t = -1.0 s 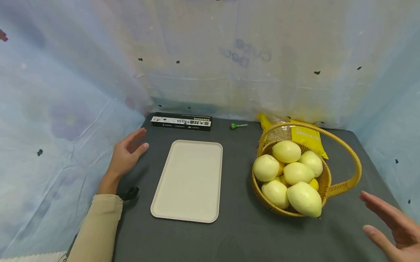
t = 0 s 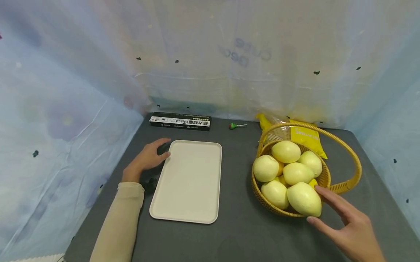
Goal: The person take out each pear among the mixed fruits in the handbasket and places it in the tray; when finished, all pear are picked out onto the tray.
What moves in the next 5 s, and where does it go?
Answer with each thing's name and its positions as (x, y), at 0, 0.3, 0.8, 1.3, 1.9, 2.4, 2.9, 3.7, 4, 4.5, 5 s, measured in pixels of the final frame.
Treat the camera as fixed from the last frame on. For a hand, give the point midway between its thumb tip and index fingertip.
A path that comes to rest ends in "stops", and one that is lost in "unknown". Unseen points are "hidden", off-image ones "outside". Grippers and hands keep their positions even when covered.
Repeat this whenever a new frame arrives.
pale yellow-green pear: (304, 199) (305, 198) (306, 198) (311, 197) (294, 180) (261, 164) (228, 151) (190, 134) (185, 136) (184, 145) (180, 145)
right hand: (310, 203) (306, 202) (306, 198) (311, 196) (293, 182) (259, 165) (225, 151) (185, 133) (180, 135) (178, 141) (175, 141)

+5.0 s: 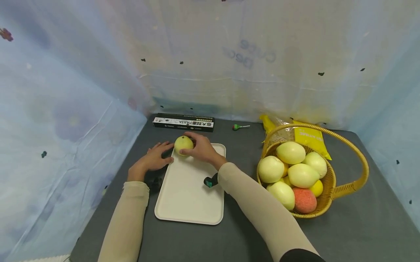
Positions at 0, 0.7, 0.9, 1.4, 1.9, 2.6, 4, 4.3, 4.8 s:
right hand: (179, 141) (198, 162) (219, 173) (287, 188) (312, 183) (303, 173) (299, 173) (299, 173) (308, 174)

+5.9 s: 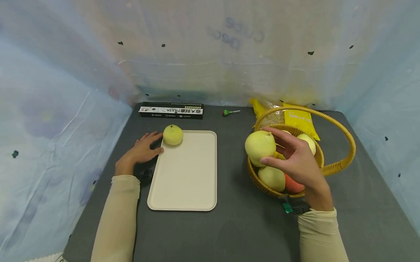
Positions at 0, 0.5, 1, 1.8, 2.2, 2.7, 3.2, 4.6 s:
pale yellow-green pear: (261, 147) (227, 130) (200, 120) (192, 130) (194, 134) stops
right hand: (261, 145) (225, 128) (197, 118) (189, 126) (190, 131) (191, 133) (198, 140) (292, 163)

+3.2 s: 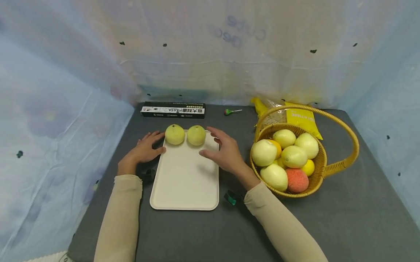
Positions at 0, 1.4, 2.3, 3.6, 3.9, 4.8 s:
pale yellow-green pear: (294, 157) (294, 157) (292, 155) (271, 156) (241, 153) (187, 150)
right hand: (200, 140) (295, 162) (288, 158) (273, 157) (243, 154) (186, 149)

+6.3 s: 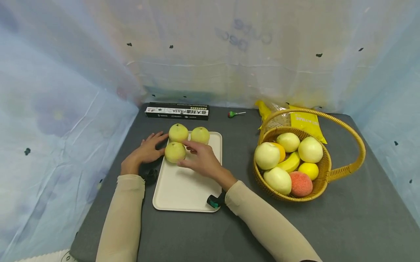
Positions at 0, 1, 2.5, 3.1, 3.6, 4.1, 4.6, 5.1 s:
pale yellow-green pear: (278, 180) (278, 180) (280, 179) (288, 180) (287, 181) (290, 183) (295, 181) (294, 169)
right hand: (176, 154) (251, 179) (278, 180) (281, 178) (282, 181) (284, 184) (290, 181) (291, 171)

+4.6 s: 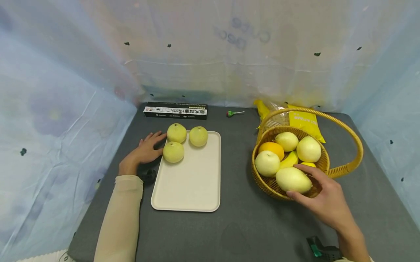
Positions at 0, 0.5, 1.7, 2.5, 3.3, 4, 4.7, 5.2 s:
pale yellow-green pear: (293, 180) (293, 169) (214, 152) (196, 157) stops
right hand: (289, 180) (290, 170) (208, 151) (190, 155) (193, 157) (215, 167) (269, 174) (268, 175)

